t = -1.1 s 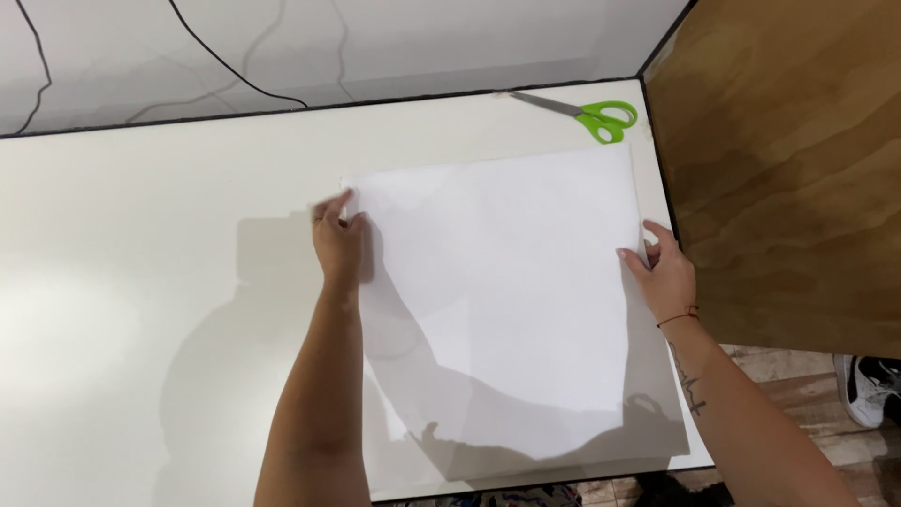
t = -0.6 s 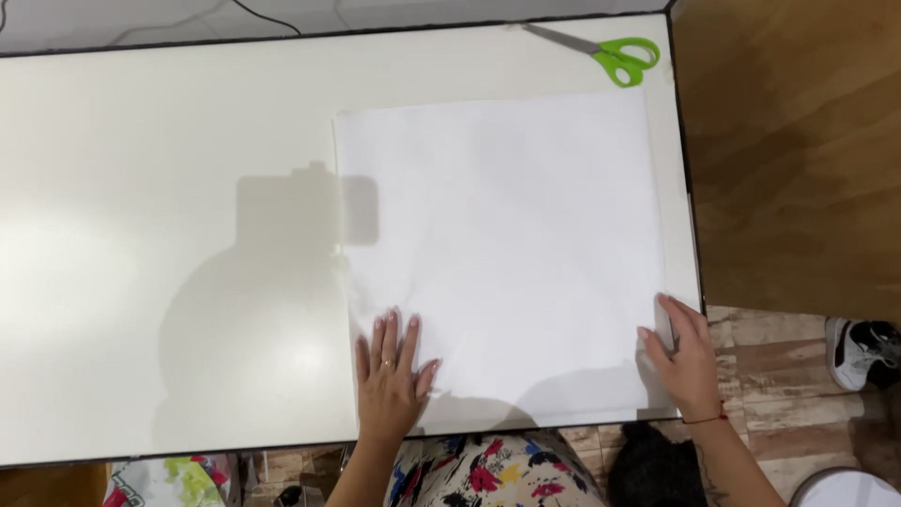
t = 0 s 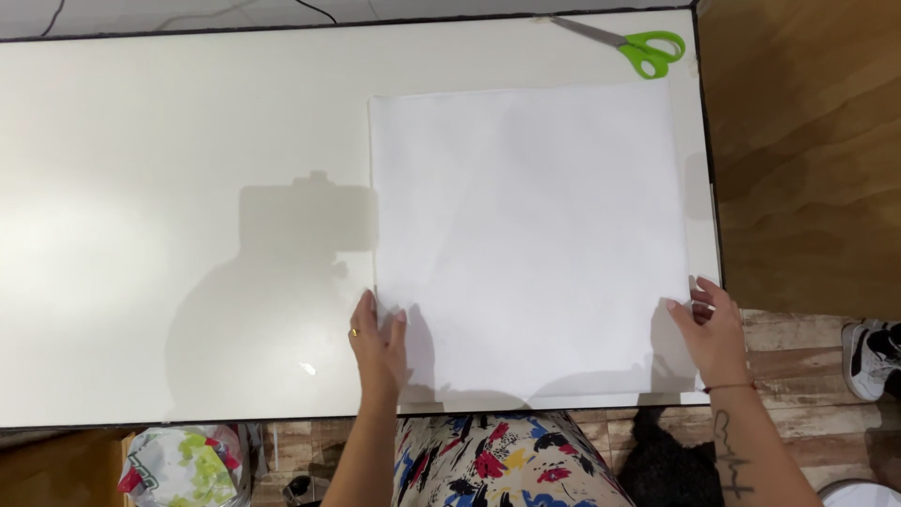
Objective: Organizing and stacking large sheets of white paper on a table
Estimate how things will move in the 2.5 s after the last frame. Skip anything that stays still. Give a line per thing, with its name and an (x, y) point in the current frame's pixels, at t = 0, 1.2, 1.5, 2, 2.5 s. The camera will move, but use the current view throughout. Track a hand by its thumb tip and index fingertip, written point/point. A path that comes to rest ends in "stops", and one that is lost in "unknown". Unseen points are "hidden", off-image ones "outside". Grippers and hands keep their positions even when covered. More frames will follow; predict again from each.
stack of large white paper sheets: (532, 239) (444, 248) (299, 207) (247, 185) (251, 182)
left hand: (398, 315)/(366, 294) (317, 280)/(321, 277) (181, 245)/(186, 249) (120, 259)/(127, 254) (114, 252)/(133, 255)
right hand: (672, 301)/(699, 281) (551, 303)/(566, 287) (404, 254)/(430, 232) (381, 254)/(410, 236) (603, 148)/(583, 136)

